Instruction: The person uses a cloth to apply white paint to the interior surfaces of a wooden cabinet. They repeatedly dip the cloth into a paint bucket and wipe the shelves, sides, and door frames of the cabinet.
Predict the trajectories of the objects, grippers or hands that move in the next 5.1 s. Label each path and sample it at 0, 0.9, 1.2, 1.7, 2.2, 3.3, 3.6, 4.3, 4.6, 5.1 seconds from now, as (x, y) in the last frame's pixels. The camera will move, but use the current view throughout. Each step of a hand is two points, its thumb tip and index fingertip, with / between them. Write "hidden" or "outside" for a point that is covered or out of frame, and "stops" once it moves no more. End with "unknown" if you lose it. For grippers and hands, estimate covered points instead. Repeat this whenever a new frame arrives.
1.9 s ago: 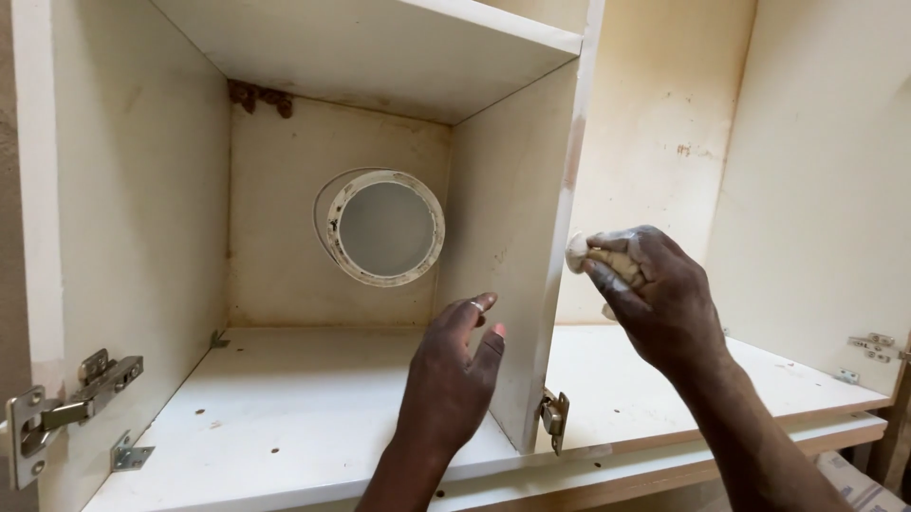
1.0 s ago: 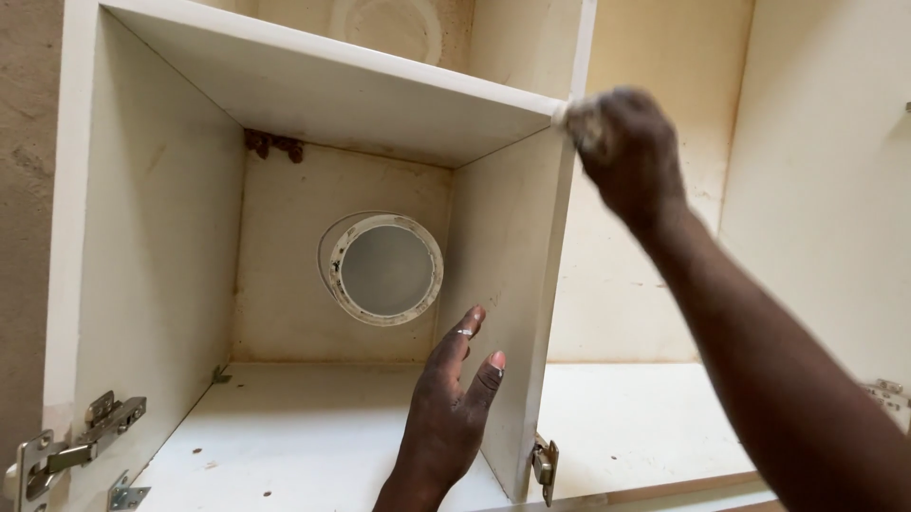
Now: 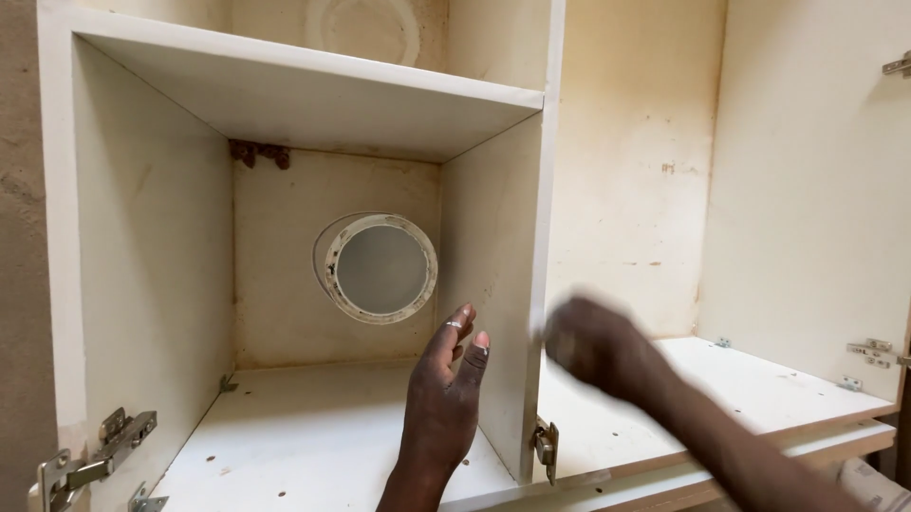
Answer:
paint-soaked white cloth wad: (551, 330) (574, 268) (524, 358) (524, 433) (544, 507) (510, 471) (529, 489) (523, 508) outside outside
left hand: (484, 337)/(469, 308) (491, 354)/(483, 333) (475, 389)/(470, 357) outside/(432, 501) outside outside outside outside outside outside
right hand: (550, 329)/(562, 331) (564, 278)/(565, 278) (541, 363)/(530, 372) (531, 423)/(549, 442) (534, 502)/outside (507, 484)/(520, 502) (527, 501)/(535, 489) (522, 504)/outside outside outside

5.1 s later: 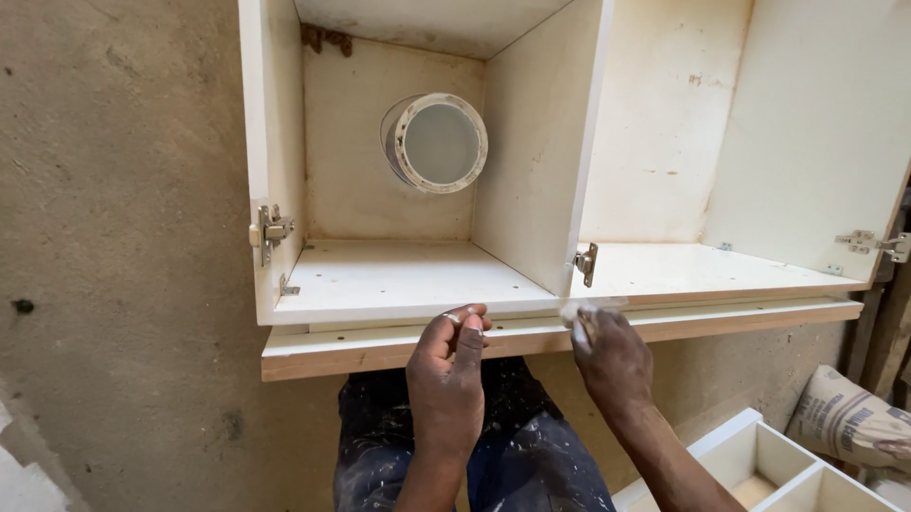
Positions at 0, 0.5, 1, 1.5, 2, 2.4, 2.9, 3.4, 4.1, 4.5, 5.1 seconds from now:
paint-soaked white cloth wad: (579, 320) (521, 291) (360, 341) (277, 371) (434, 234) (455, 194) (461, 188) (460, 187) (544, 342) (451, 509) (25, 381)
purple paint bucket with white rim: (437, 144) (437, 144) (437, 144) (437, 144) (437, 144) (437, 144) (435, 141) (425, 147) (439, 205) outside (102, 270)
left hand: (472, 320)/(485, 311) (451, 336)/(466, 326) (220, 405)/(250, 379) (142, 445)/(174, 413) (248, 366)/(280, 349) (380, 180)/(384, 181) (389, 145)/(373, 152) (392, 173)/(387, 162) (343, 380)/(360, 325) outside (79, 342)/(90, 310)
right hand: (579, 321)/(585, 328) (532, 289)/(541, 303) (359, 343)/(368, 341) (264, 373)/(288, 376) (428, 247)/(441, 229) (448, 191)/(454, 187) (456, 186)/(458, 184) (456, 187)/(459, 179) (542, 348)/(530, 318) outside/(447, 472) (12, 394)/(34, 369)

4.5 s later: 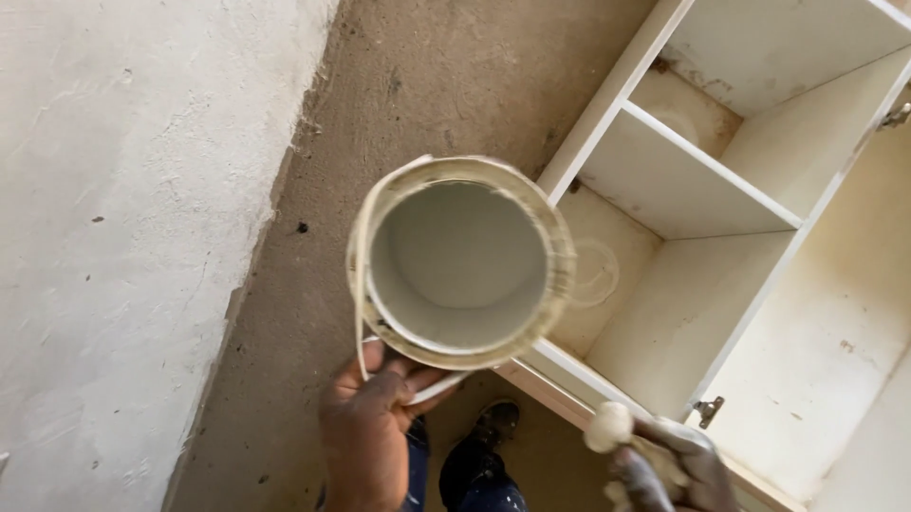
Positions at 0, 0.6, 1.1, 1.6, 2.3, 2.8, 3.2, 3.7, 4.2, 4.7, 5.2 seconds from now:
paint-soaked white cloth wad: (626, 448) (360, 267) (378, 242) (413, 237) (400, 244) (391, 247) (403, 268) (497, 285) (491, 312) (482, 287) (500, 244)
purple paint bucket with white rim: (461, 263) (393, 237) stops
left hand: (414, 356)/(428, 321) (359, 267)/(366, 254) (350, 263)/(342, 262) (353, 272)/(360, 272) (346, 263)/(355, 267) (345, 263)/(356, 266) (378, 270)/(393, 272) (422, 290)/(444, 293) stops
right hand: (625, 452)/(630, 428) (355, 269)/(363, 265) (369, 237)/(381, 240) (411, 236)/(413, 243) (407, 235)/(400, 237) (395, 239)/(387, 243) (403, 260)/(404, 264) (494, 289)/(505, 294) (500, 316)/(501, 311) (485, 298)/(478, 301) (498, 248)/(494, 251)

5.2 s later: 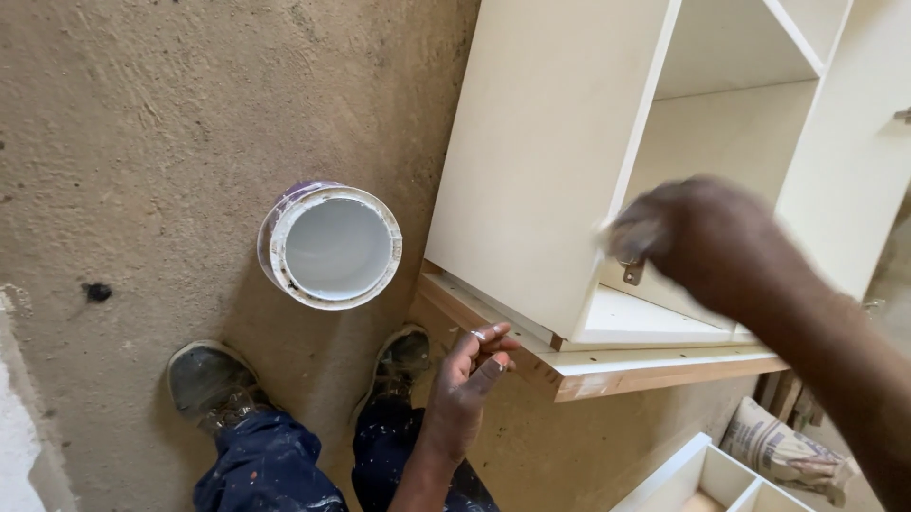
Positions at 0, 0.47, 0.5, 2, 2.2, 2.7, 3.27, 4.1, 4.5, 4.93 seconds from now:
paint-soaked white cloth wad: (619, 239) (619, 229) (617, 230) (618, 354) (600, 347) (540, 400) (505, 343) (437, 346) (365, 282) (329, 218)
left hand: (503, 355)/(509, 325) (503, 356)/(509, 325) (502, 356)/(509, 325) (480, 355)/(487, 334) (484, 359)/(490, 337) (457, 352)/(467, 343) (454, 347)/(464, 341) (394, 343)/(406, 334) (342, 351)/(342, 334) (309, 362)/(319, 340)
right hand: (623, 248)/(606, 253) (619, 236)/(636, 246) (618, 234)/(640, 246) (611, 352)/(618, 351) (594, 350)/(604, 360) (524, 388)/(513, 386) (517, 326)/(517, 319) (431, 336)/(431, 322) (353, 285)/(360, 278) (327, 223)/(329, 225)

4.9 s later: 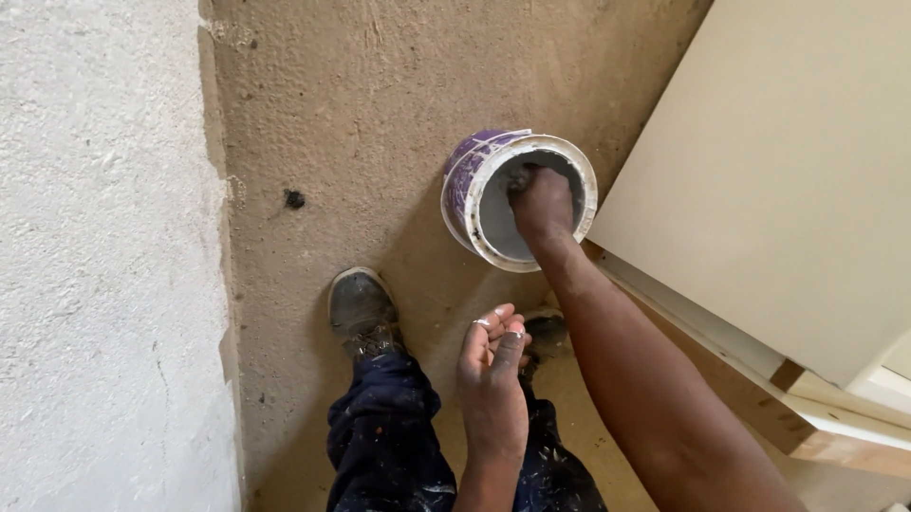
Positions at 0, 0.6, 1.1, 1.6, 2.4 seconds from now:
paint-soaked white cloth wad: (520, 179) (520, 205) (511, 222) (511, 180) (521, 249)
left hand: (513, 330)/(515, 308) (499, 319)/(505, 305) (499, 314)/(504, 300) (500, 314)/(507, 301) (492, 310)/(502, 296)
right hand: (518, 184)/(516, 187) (524, 195)/(514, 203) (506, 201)/(503, 212) (506, 186)/(511, 178) (514, 234)/(511, 245)

